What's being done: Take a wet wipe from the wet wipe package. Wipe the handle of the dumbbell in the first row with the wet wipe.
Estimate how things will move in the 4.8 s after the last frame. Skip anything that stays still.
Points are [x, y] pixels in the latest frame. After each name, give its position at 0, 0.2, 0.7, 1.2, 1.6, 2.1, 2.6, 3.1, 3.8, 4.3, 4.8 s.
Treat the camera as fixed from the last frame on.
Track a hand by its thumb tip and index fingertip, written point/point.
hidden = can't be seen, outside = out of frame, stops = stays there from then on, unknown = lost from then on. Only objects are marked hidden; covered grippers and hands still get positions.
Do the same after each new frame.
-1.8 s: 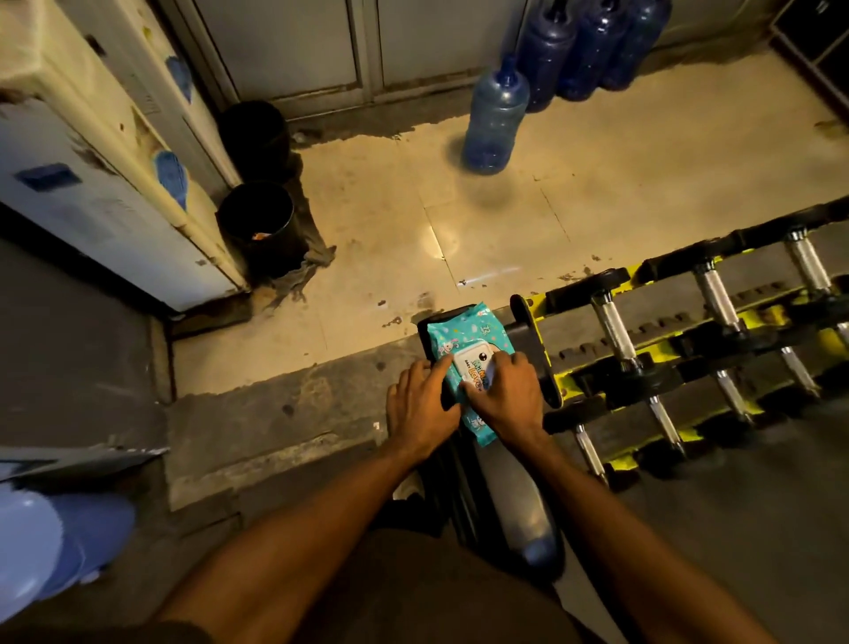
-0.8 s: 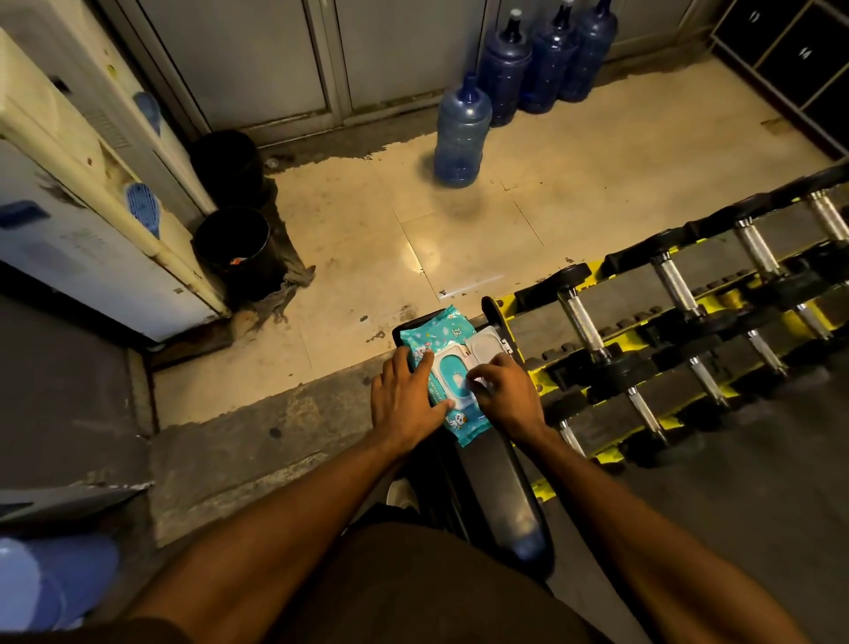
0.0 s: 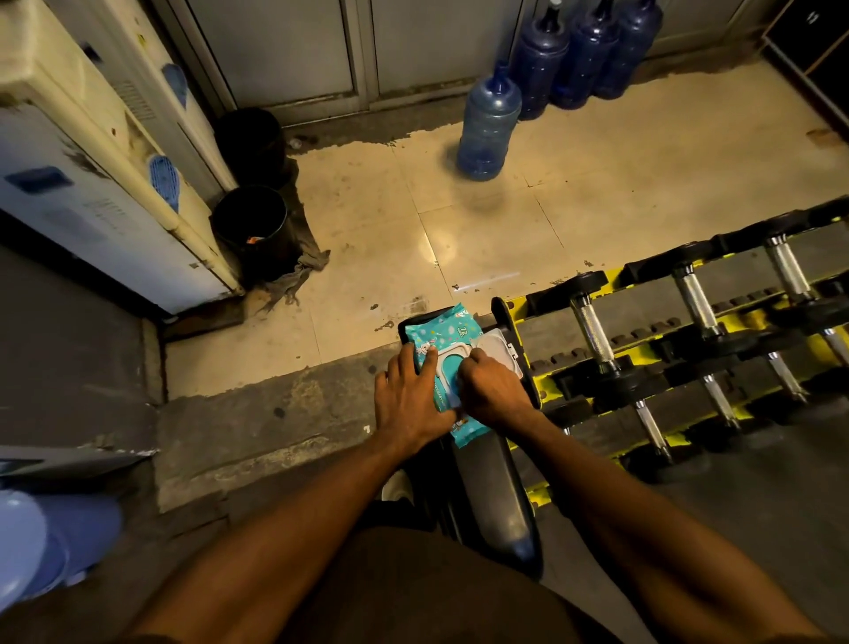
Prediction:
white wet wipe: hidden hidden hidden hidden [465, 382] [468, 385] [474, 375] [490, 371] [545, 418] [592, 557] outside
left hand: [464, 404]/[429, 345] [465, 405]/[437, 343] [469, 400]/[439, 343] [471, 401]/[438, 342] [469, 405]/[438, 343] [468, 405]/[439, 344] [469, 406]/[438, 343] [469, 404]/[435, 343] [514, 443]/[514, 422] [576, 560]/[574, 553] outside
right hand: [453, 395]/[464, 374] [459, 385]/[470, 376] [460, 387]/[465, 384] [464, 378]/[474, 379] [463, 388]/[461, 373] [463, 404]/[456, 369] [481, 392]/[467, 358] [495, 380]/[487, 364] [534, 424]/[544, 409] [593, 575]/[582, 561] outside/[623, 633]

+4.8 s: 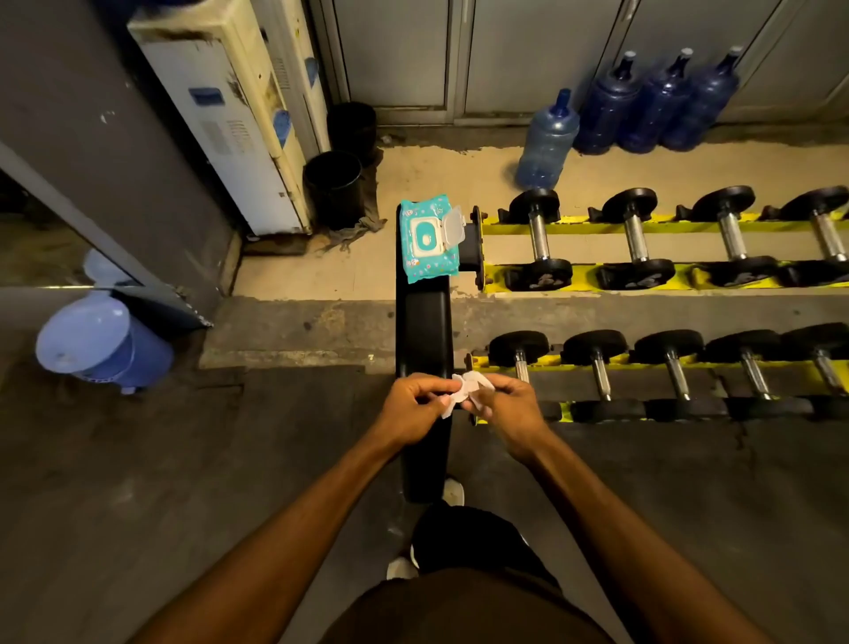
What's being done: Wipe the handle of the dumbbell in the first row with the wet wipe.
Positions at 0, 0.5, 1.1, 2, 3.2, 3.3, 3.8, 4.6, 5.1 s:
white wet wipe: [466, 389] [514, 426] [587, 350] [554, 258] [547, 256] [545, 269] [548, 268] [554, 267] [553, 260]
left hand: [444, 400]/[453, 383] [512, 434]/[502, 418] [570, 355]/[566, 346] [542, 272]/[543, 266] [542, 281]/[543, 273] [542, 281]/[541, 273] [541, 287]/[543, 270] [539, 281]/[545, 270] [537, 280]/[541, 272]
right hand: [468, 393]/[464, 377] [522, 438]/[516, 421] [591, 348]/[594, 344] [551, 258]/[548, 256] [550, 256]/[548, 253] [549, 270]/[547, 271] [532, 263]/[533, 258] [559, 267]/[562, 267] [554, 266]/[551, 265]

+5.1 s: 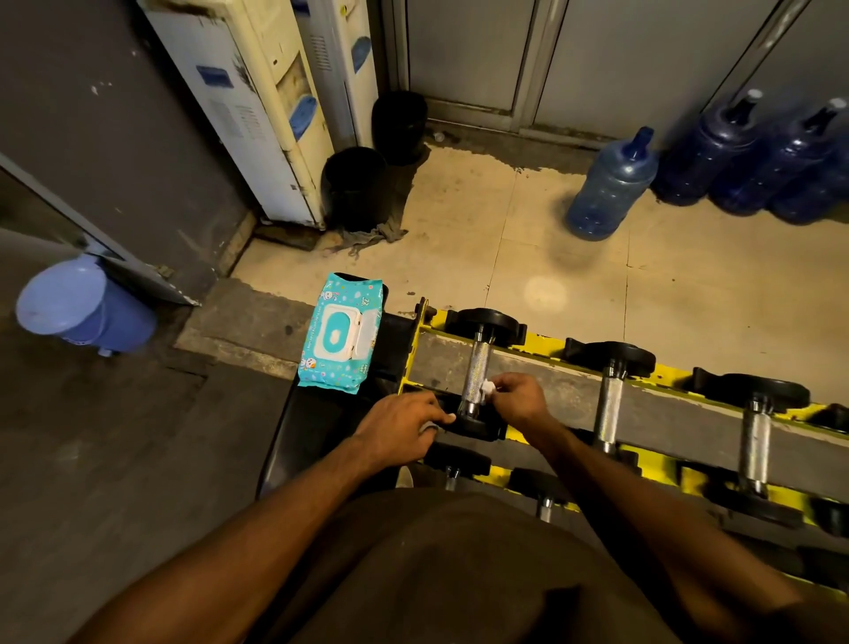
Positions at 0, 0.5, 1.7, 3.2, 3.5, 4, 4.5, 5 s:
white wet wipe: [488, 388] hidden [477, 371] [469, 380] [470, 381] [472, 384] [475, 387] [483, 384]
right hand: [488, 395]/[483, 394] [476, 400]/[469, 395] [481, 369]/[476, 363] [471, 386]/[466, 378] [459, 393]/[460, 387] [453, 385]/[456, 379] [473, 391]/[479, 390] [480, 386]/[483, 390]

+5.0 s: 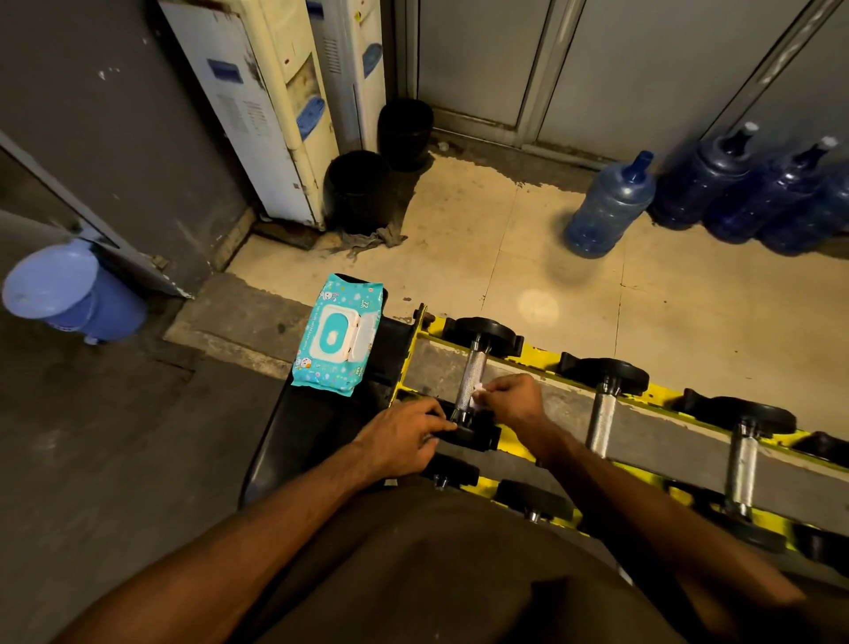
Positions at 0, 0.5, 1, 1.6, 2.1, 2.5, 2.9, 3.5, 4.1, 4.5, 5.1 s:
white wet wipe: [478, 394] [487, 362] [478, 344] [485, 350] [492, 354] [488, 367] hidden hidden [485, 364] [490, 362] [483, 396]
right hand: [474, 397]/[478, 400] [484, 368]/[485, 364] [473, 379]/[472, 362] [462, 379]/[457, 370] [490, 353]/[496, 350] [489, 359]/[491, 357] [478, 365]/[475, 348] [457, 383]/[450, 379] [485, 363]/[487, 360] [488, 372]/[483, 360] [485, 402]/[482, 400]

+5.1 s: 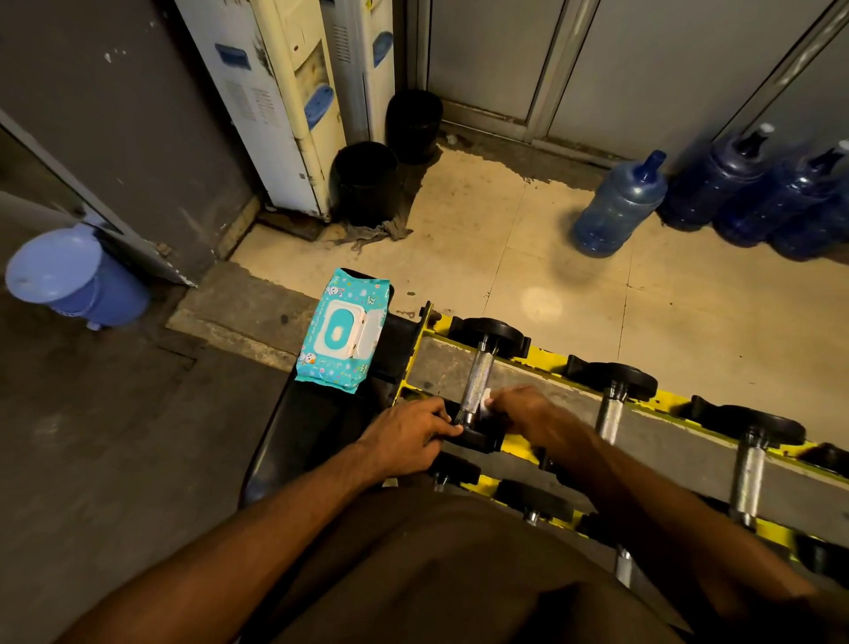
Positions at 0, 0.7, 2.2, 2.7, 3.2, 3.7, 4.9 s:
white wet wipe: [487, 400] [483, 366] [480, 357] [486, 390] [489, 402] [491, 383] hidden
right hand: [490, 407]/[486, 404] [486, 369]/[486, 360] [478, 382]/[474, 366] [483, 401]/[486, 398] [491, 391]/[479, 395] [492, 388]/[488, 380] [462, 402]/[456, 386]

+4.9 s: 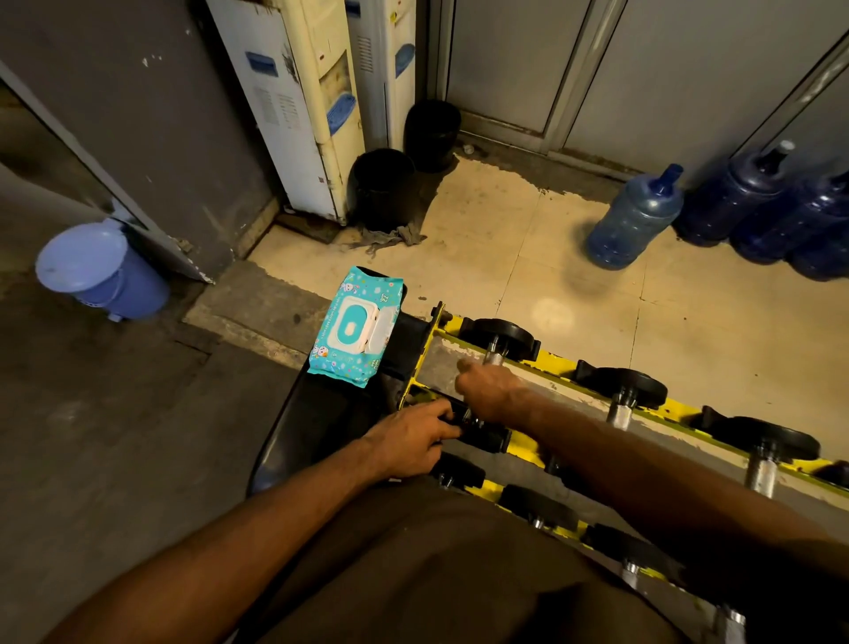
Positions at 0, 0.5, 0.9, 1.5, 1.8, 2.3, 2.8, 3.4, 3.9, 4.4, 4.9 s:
white wet wipe: hidden hidden hidden hidden [468, 413] [488, 418] [494, 401] [507, 366] [504, 368] [488, 350] hidden
left hand: [444, 440]/[466, 425] [421, 464]/[459, 428] [420, 466]/[463, 422] [426, 468]/[449, 438] [419, 467]/[462, 423] [425, 468]/[464, 422] [432, 464]/[469, 422] [431, 456]/[466, 420] [432, 456]/[469, 418] [431, 457]/[469, 419] [428, 459]/[456, 432]
right hand: [469, 400]/[464, 384] [463, 401]/[461, 397] [465, 401]/[458, 391] [468, 420]/[461, 416] [474, 414]/[470, 413] [491, 423]/[479, 426] [495, 402]/[489, 401] [509, 373]/[506, 368] [505, 369]/[502, 364] [497, 375]/[489, 347] [462, 406]/[461, 409]

